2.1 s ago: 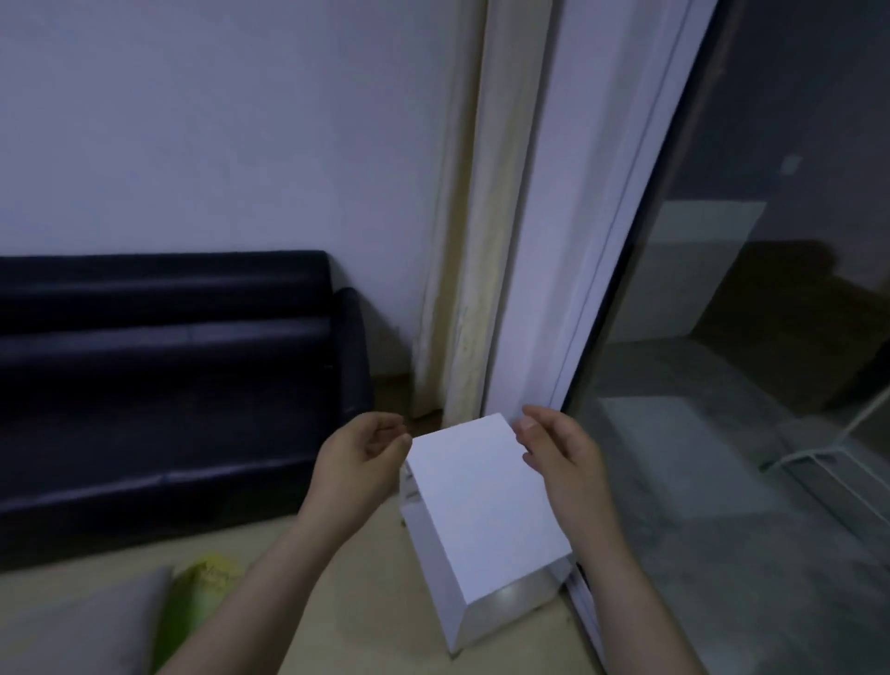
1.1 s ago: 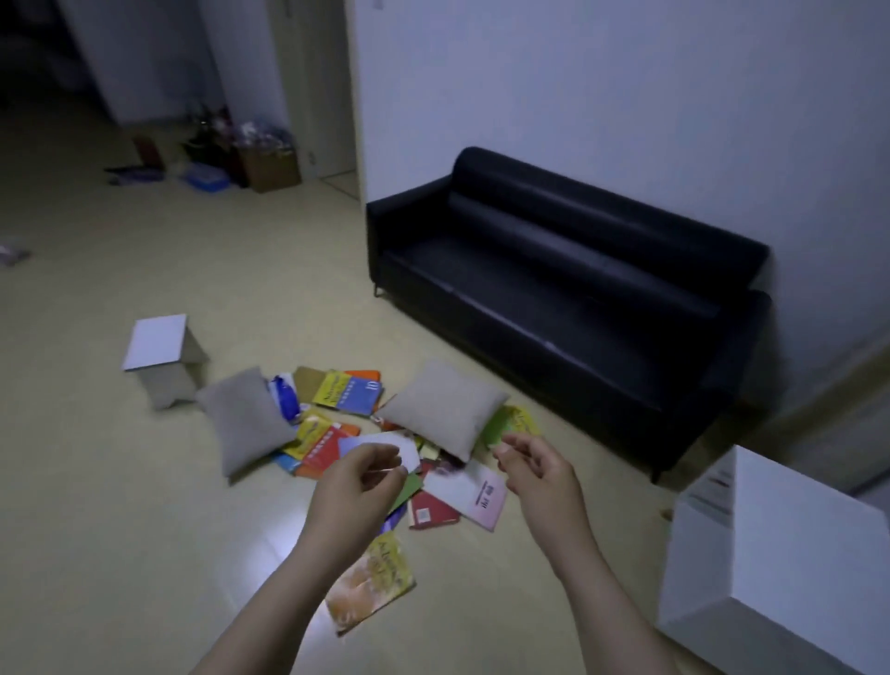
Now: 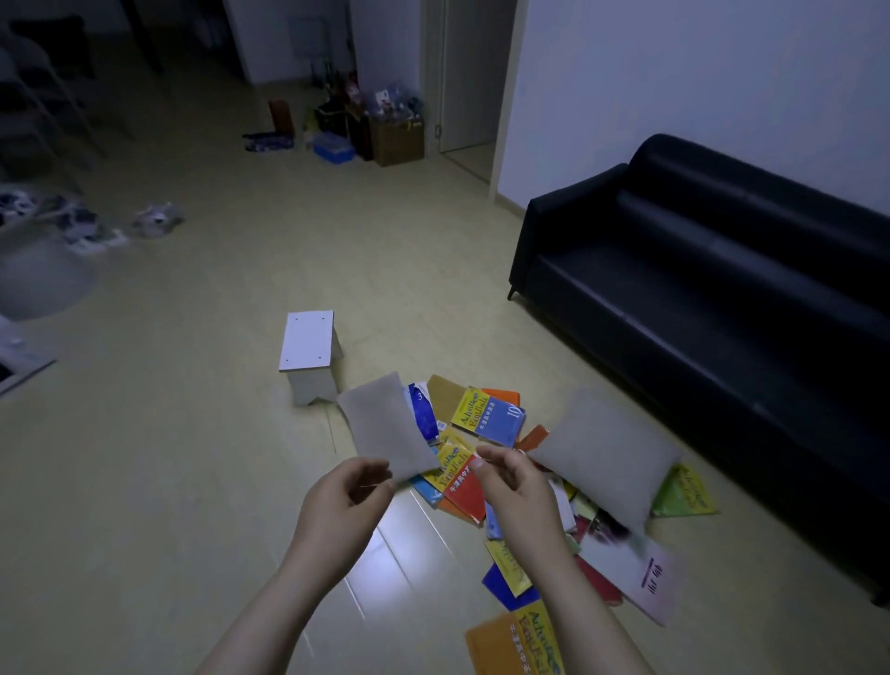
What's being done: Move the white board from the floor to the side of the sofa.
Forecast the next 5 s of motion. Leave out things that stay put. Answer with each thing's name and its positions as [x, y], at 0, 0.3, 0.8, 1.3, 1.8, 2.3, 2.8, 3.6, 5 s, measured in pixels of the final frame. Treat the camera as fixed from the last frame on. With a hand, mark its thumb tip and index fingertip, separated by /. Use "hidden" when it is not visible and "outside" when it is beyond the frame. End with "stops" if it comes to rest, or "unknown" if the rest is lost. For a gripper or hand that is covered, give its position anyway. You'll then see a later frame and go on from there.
small white board-topped stool: [307, 342] [307, 342] [307, 342] [307, 342] [307, 342] [307, 342] [306, 341] [294, 318] [232, 207]
left hand: [389, 480]/[391, 462] [338, 381]/[343, 372] [286, 288]/[293, 286] [292, 230]/[298, 229] [267, 216]/[274, 218] [270, 264]/[272, 269] [293, 323]/[283, 321] [289, 283]/[286, 292] [222, 132]/[242, 158]
right hand: [477, 460]/[474, 449] [404, 368]/[404, 360] [334, 285]/[336, 281] [336, 235]/[341, 237] [297, 233]/[304, 236] [307, 274]/[314, 282] [324, 326]/[335, 334] [311, 304]/[308, 310] [192, 174]/[179, 199]

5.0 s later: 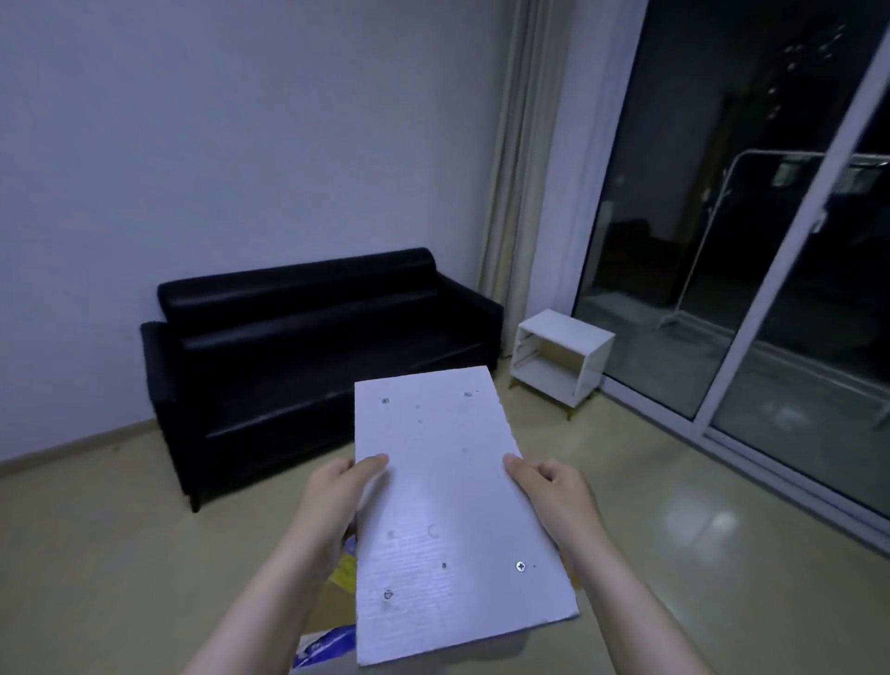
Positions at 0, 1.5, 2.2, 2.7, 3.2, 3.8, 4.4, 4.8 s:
small white board-topped stool: [448, 501] [838, 404] [785, 359] [718, 328] [674, 316] [589, 317] [551, 327] [525, 355]
left hand: [389, 455]/[387, 470] [797, 368]/[785, 386] [757, 334]/[744, 353] [690, 317]/[690, 325] [652, 313]/[653, 319] [576, 310]/[567, 325] [539, 324]/[537, 333] [514, 354]/[511, 362]
right hand: [504, 455]/[520, 485] [889, 392]/outside [812, 349]/[836, 356] [734, 318]/[751, 323] [679, 306]/[695, 304] [595, 311]/[607, 308] [556, 322]/[564, 318] [532, 350]/[537, 347]

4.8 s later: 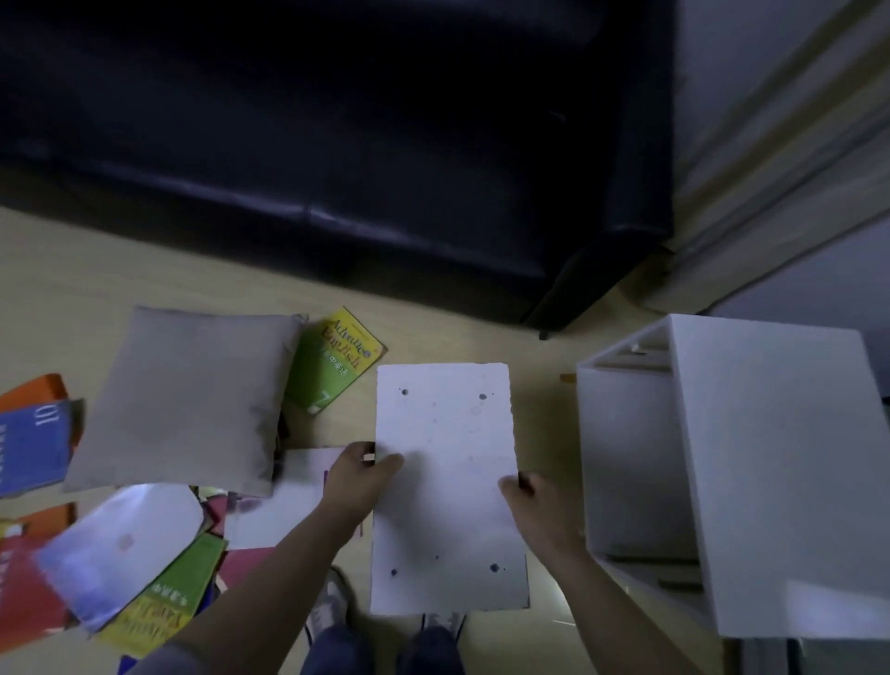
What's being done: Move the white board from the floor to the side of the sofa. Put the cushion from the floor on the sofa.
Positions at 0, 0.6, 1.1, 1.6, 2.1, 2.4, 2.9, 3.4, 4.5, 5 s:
small white board-topped stool: [446, 483] [409, 414] [397, 417] stops
left hand: [405, 454]/[398, 455] [380, 395]/[374, 400] [371, 399]/[366, 404] [367, 395]/[355, 396] [334, 431]/[323, 420] [288, 468]/[281, 458] [27, 672]/[51, 639] outside [114, 534]/[119, 529] [150, 518]/[150, 517]
right hand: [505, 481]/[521, 503] [446, 418]/[455, 426] [432, 420]/[439, 428] [421, 425]/[434, 427] [410, 422]/[429, 413] [369, 437]/[388, 425] [239, 558]/[271, 516] [122, 613]/[155, 572] [230, 487]/[242, 486] [240, 485]/[241, 487]

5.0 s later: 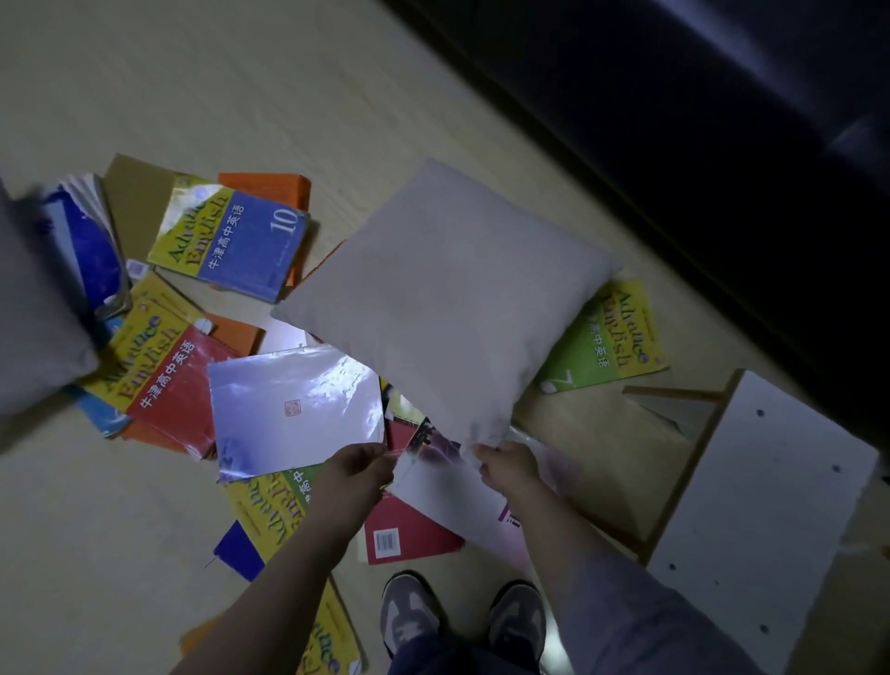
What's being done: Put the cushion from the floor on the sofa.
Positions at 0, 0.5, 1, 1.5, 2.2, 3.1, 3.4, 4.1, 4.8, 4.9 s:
light grey square cushion: [448, 302] [459, 243] [626, 424] hidden hidden hidden hidden hidden outside outside
left hand: [391, 454]/[397, 457] [391, 386]/[366, 332] unknown
right hand: [470, 453]/[478, 463] [511, 287]/[499, 293] unknown

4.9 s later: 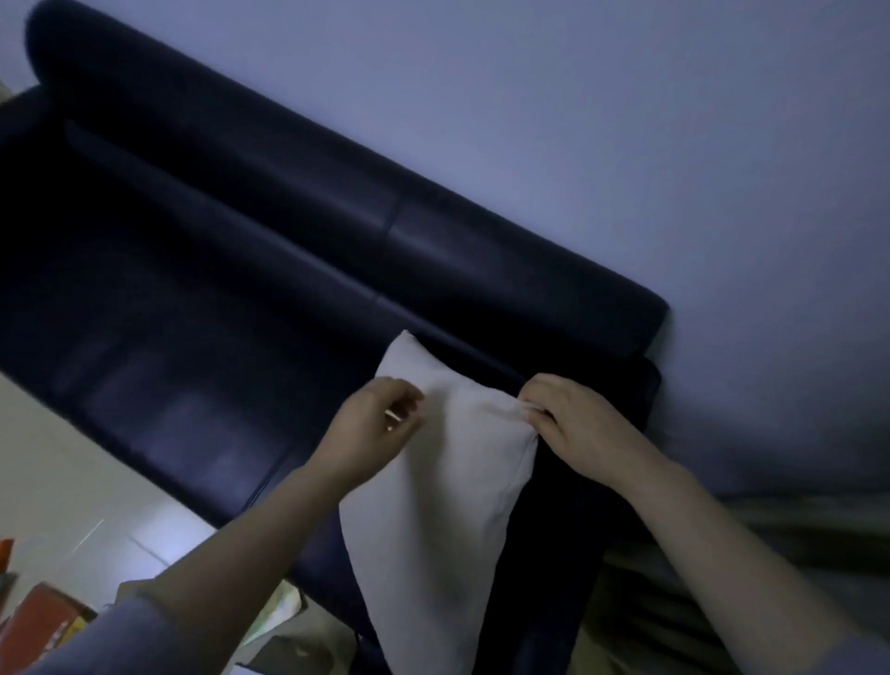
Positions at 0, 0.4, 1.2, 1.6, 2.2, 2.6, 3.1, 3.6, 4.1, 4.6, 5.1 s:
light grey square cushion: [434, 494] [441, 510] [444, 435] [449, 403] [461, 406] [470, 387] stops
left hand: [422, 412]/[425, 401] [457, 445]/[467, 409] [467, 354]/[464, 360] [496, 361]/[486, 368] [483, 387]/[484, 387] [478, 416]/[481, 410] [362, 557]/[361, 524] outside outside unknown
right hand: [524, 405]/[525, 420] [551, 458]/[544, 465] [567, 416]/[577, 422] [592, 410]/[596, 416] [597, 433]/[609, 411] [571, 439]/[580, 410] [468, 552]/[474, 512] outside outside unknown

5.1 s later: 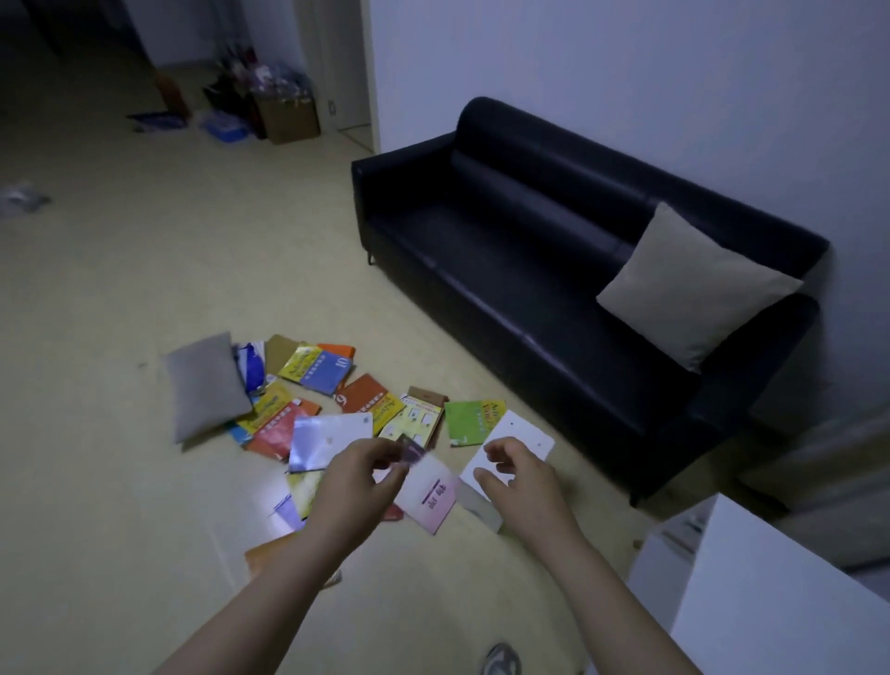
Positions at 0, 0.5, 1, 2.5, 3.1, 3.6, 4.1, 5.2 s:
left hand: [403, 462]/[406, 448] [150, 532]/[161, 514] [132, 432]/[142, 423] [43, 287]/[54, 287] [89, 244]/[98, 245] [107, 263]/[115, 264] [170, 320]/[183, 318] [204, 368]/[236, 356]
right hand: [479, 465]/[483, 447] [247, 514]/[259, 493] [220, 416]/[231, 404] [104, 305]/[121, 304] [136, 271]/[153, 275] [123, 299]/[139, 304] [184, 350]/[203, 353] [212, 389]/[243, 386]

